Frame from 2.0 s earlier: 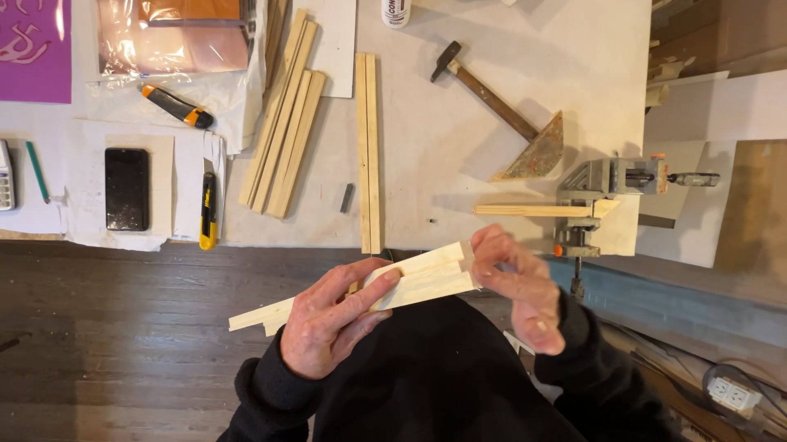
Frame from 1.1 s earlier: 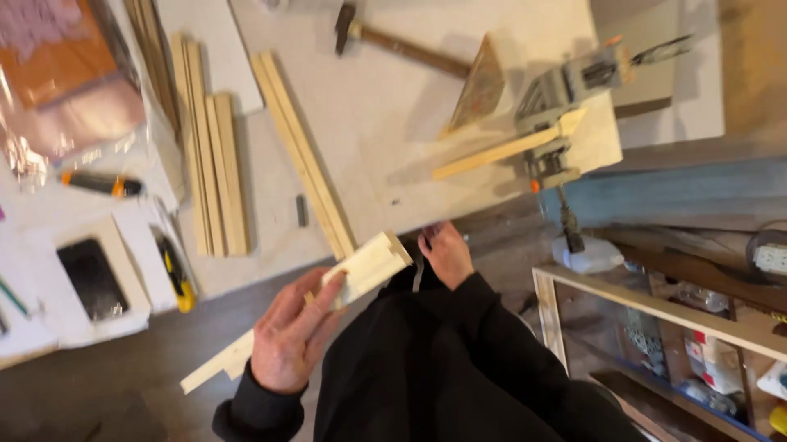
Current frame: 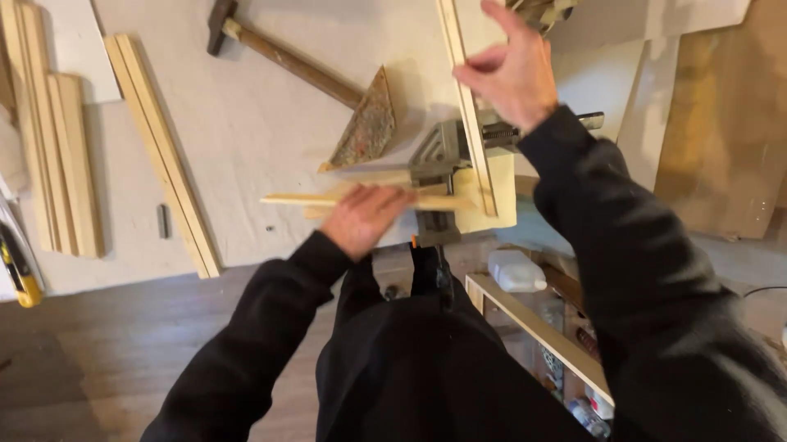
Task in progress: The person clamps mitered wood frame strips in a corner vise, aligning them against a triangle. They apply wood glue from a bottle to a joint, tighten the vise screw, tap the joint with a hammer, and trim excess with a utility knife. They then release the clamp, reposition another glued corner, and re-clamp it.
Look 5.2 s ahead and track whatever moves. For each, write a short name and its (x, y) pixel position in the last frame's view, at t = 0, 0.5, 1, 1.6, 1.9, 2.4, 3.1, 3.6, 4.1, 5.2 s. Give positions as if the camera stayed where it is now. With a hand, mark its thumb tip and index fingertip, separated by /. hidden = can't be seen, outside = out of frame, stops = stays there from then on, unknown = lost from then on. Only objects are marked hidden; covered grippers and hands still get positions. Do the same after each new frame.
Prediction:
long thin mitered wood strip: (462, 80) (456, 64) (456, 57) (458, 58) (460, 55) (461, 53) (447, 60) stops
short thin mitered wood strip: (369, 201) (371, 190) (369, 195) (374, 194) (374, 194) (374, 194) (362, 195) (357, 195) stops
paint-speckled triangle block: (366, 126) (366, 126) (366, 126) (380, 120) (438, 142) (446, 144) (431, 156) (425, 160) (426, 146) (430, 137)
thick mitered wood block: (400, 210) (400, 210) (400, 210) (400, 210) (400, 210) (400, 210) (383, 204) (382, 203) (391, 194) (407, 191)
left hand: (395, 206)/(411, 193) (400, 193)/(408, 176) (407, 207)/(401, 180) (358, 134)/(359, 110) (411, 152)/(420, 121) (426, 151)/(432, 120) (355, 220)/(372, 189) (358, 216)/(374, 183) (356, 208)/(368, 188) (416, 207)/(435, 191)
right hand: (459, 77)/(483, 6) (448, 43)/(460, 20) (452, 32)/outside (465, 65)/(490, 13) (470, 65)/(493, 14) (470, 63)/(489, 12) (444, 181)/(406, 138) (441, 179)/(402, 145) (434, 168)/(404, 140) (424, 299)/(446, 280)

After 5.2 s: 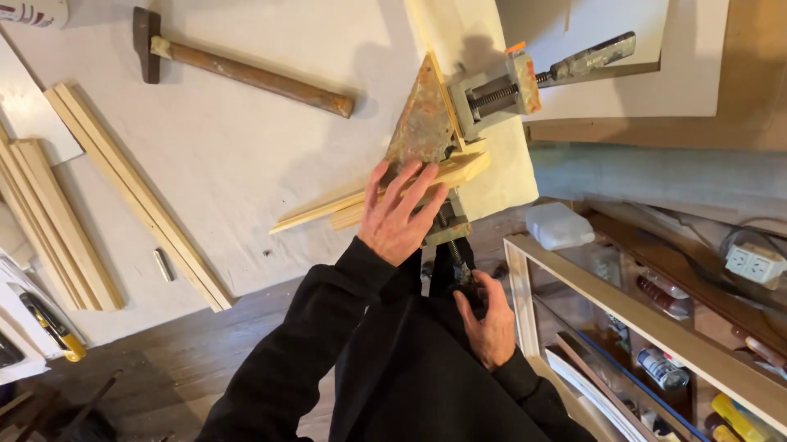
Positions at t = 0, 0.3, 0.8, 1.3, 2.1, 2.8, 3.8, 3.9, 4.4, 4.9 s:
long thin mitered wood strip: (421, 25) (421, 25) (421, 25) (421, 25) (452, 24) outside outside (439, 0) outside outside
short thin mitered wood strip: (357, 200) (358, 200) (357, 204) (356, 205) (378, 193) stops
paint-speckled triangle block: (422, 125) (423, 122) (420, 127) (421, 129) (455, 133) (444, 119) (439, 119) (437, 122) (439, 119) (436, 114)
left hand: (425, 207)/(441, 185) (422, 208)/(441, 187) (425, 207)/(438, 190) (427, 206)/(439, 188) (469, 209)/(483, 154) (465, 199)/(474, 161) (470, 186)/(473, 155) (469, 186)/(471, 158) (472, 191)/(482, 144) (468, 193)/(477, 147)
right hand: (456, 294)/(476, 270) (456, 292)/(474, 272) (453, 299)/(474, 274) (476, 288)/(470, 272) (466, 26)/outside (575, 65)/(574, 17) (431, 10)/outside (429, 13)/outside (433, 10)/outside (608, 70)/(601, 42)

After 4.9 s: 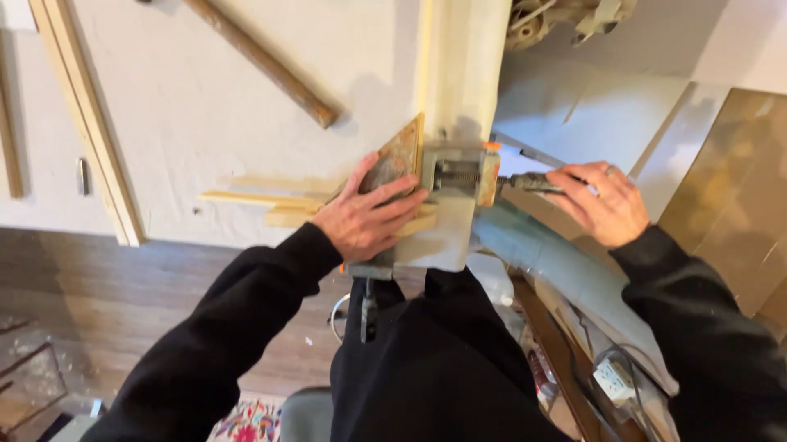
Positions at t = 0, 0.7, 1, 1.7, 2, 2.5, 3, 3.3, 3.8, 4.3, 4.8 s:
paint-speckled triangle block: (396, 162) (392, 163) (394, 164) (391, 165) (394, 161) (391, 164) (396, 145) (398, 151) (370, 175) stops
thick mitered wood block: (352, 217) (352, 217) (352, 217) (352, 217) (352, 217) (352, 217) (352, 217) (352, 217) (354, 222) (334, 218) (323, 220)
black vise screw handle: (368, 318) (368, 318) (368, 318) (368, 318) (368, 318) (368, 318) (378, 305) (376, 299) (367, 316) (357, 336) (357, 336)
black vise screw handle: (539, 183) (538, 183) (541, 185) (542, 187) (542, 182) (542, 186) (546, 201) stops
left hand: (393, 243)/(416, 209) (395, 241)/(415, 207) (394, 240)/(414, 208) (396, 242)/(414, 207) (394, 240)/(413, 208) (395, 238)/(413, 205) (392, 229)/(413, 195) (392, 230)/(418, 199) (324, 203)/(349, 165) (261, 197)/(277, 184) (267, 203)/(279, 194)
right hand: (553, 197)/(555, 173) (543, 196)/(546, 169) (546, 166)/(538, 187) (517, 198)/(538, 176) (520, 186)/(539, 187) (516, 188)/(543, 191) (399, 300)/(372, 295) (363, 288)/(365, 296) (323, 244)/(404, 241) (335, 241)/(392, 236) (331, 246)/(373, 231)

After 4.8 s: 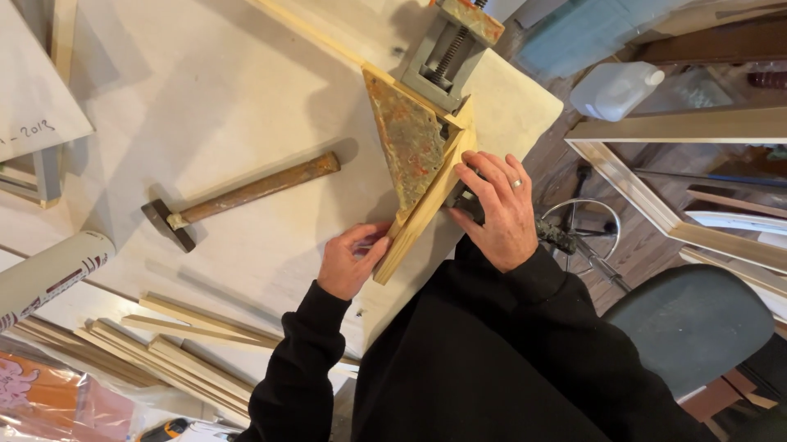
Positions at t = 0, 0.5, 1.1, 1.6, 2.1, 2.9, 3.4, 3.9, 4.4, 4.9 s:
thick mitered wood block: (424, 206) (423, 209) (445, 207) (464, 206) (448, 208) (459, 206) (459, 209) (460, 211) (432, 213) (427, 215)
right hand: (454, 215)/(461, 167) (453, 217)/(464, 171) (468, 217)/(483, 171) (481, 222)/(497, 178) (470, 223)/(485, 181) (465, 214)/(500, 167) (467, 213)/(508, 165) (456, 265)/(471, 228) (426, 244)/(432, 226) (427, 245)/(432, 226)

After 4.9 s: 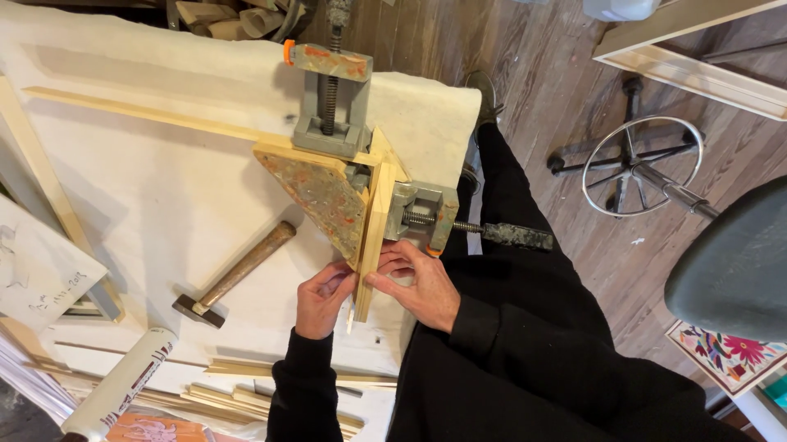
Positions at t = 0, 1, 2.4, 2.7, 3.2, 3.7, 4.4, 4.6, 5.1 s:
short thin mitered wood strip: (364, 248) (368, 250) (371, 247) (372, 247) (369, 247) (367, 244) (324, 282) stops
paint-speckled triangle block: (322, 194) (322, 194) (322, 194) (322, 194) (322, 194) (322, 194) (318, 189) (319, 189) (311, 182)
black vise screw handle: (518, 236) (518, 236) (518, 236) (518, 236) (523, 234) (520, 228) (514, 227) (508, 229) (510, 219)
left hand: (352, 279)/(354, 263) (356, 280)/(359, 262) (362, 278)/(364, 261) (363, 277)/(365, 261) (359, 278)/(361, 263) (351, 270)/(347, 252) (396, 210)/(365, 168) (391, 208)/(365, 166) (376, 200)/(364, 158)
right hand: (368, 279)/(378, 253) (379, 178)/(392, 159) (425, 182)/(446, 164) (552, 203)/(546, 208) (519, 216)/(515, 238) (522, 208)/(523, 243) (502, 231)/(499, 225) (488, 241)/(492, 214) (473, 228)/(510, 218)

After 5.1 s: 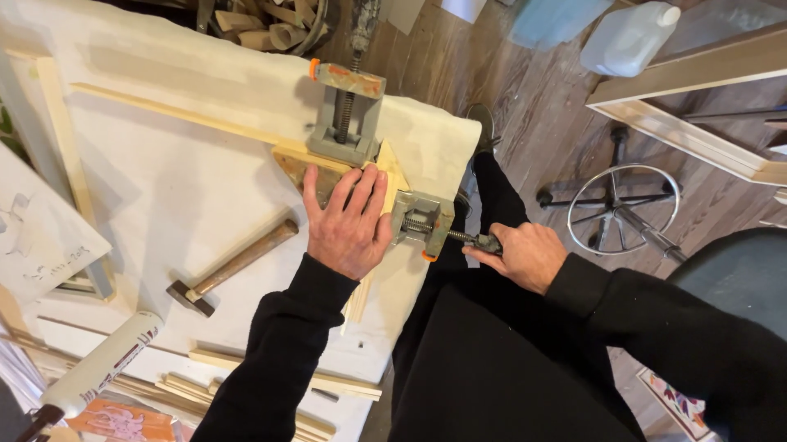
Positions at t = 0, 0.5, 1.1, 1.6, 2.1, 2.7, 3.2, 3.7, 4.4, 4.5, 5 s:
paint-speckled triangle block: (327, 187) (331, 181) (299, 205) stops
black vise screw handle: (504, 248) (488, 243) (488, 249) (482, 215) (467, 231) (467, 231) hidden hidden hidden hidden hidden
black vise screw handle: (365, 23) (365, 23) (360, 36) (347, 41) (255, 344) stops
small stack of metal V-nails: (360, 344) (360, 344) (360, 344) (360, 344) (349, 331) (373, 370) (381, 395) (393, 409) (403, 401) (403, 402) (355, 302)
left hand: (385, 212)/(381, 173) (388, 216)/(378, 188) (501, 223)/(511, 239) (476, 195)/(493, 203) (354, 333)/(343, 329) (376, 365)/(371, 356) (388, 397)/(387, 383) (395, 412)/(394, 405) (398, 408)/(401, 395) (398, 408)/(400, 397) (359, 305)/(357, 306)
right hand: (469, 252)/(504, 247) (479, 264)/(479, 223) (383, 41)/(393, 6) (397, 5)/outside (338, 90)/(326, 74) (372, 391)/(346, 408) (387, 407)/(363, 422) (399, 419)/(375, 433) (410, 406)/(388, 416) (408, 406)/(387, 414) (362, 341)/(367, 339)

